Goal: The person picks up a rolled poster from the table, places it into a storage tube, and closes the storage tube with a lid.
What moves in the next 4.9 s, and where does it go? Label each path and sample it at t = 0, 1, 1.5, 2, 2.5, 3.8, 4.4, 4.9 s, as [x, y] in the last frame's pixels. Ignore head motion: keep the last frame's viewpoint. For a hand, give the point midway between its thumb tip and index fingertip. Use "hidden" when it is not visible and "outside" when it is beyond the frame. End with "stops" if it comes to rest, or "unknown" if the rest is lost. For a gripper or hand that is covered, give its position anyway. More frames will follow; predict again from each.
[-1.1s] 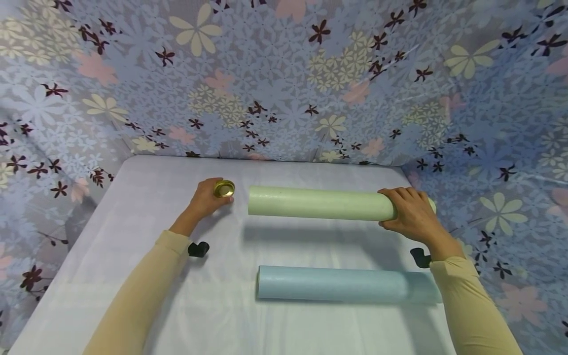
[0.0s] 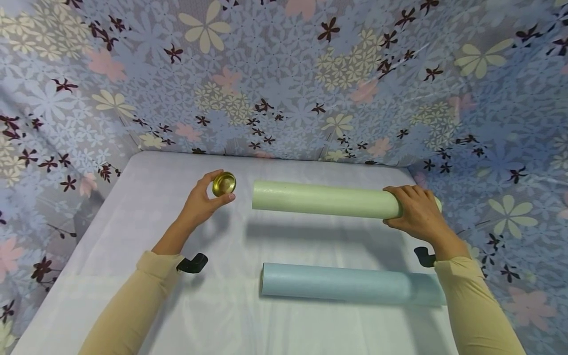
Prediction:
round gold lid: [224, 183] [234, 193] [240, 195] [245, 197] [246, 199] [246, 201] [245, 200] [247, 195]
left hand: [237, 182] [245, 192] [251, 195] [255, 196] [256, 200] [259, 203] [258, 202] [260, 194]

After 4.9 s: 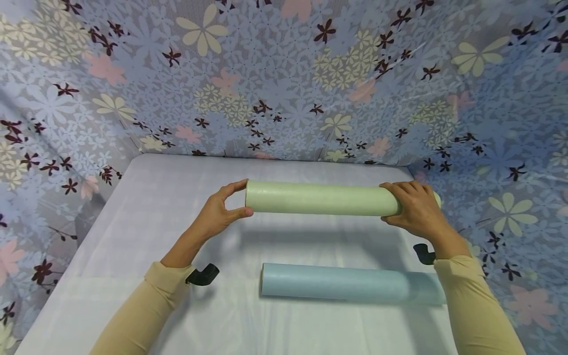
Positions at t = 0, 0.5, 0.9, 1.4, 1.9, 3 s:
light green storage tube: [343, 199] [344, 197] [345, 202] [345, 210] [342, 222] [338, 234]
left hand: [258, 195] [259, 188] [274, 199] [279, 207] [283, 218] [285, 229]
right hand: [388, 203] [390, 202] [390, 206] [388, 214] [384, 224] [381, 235]

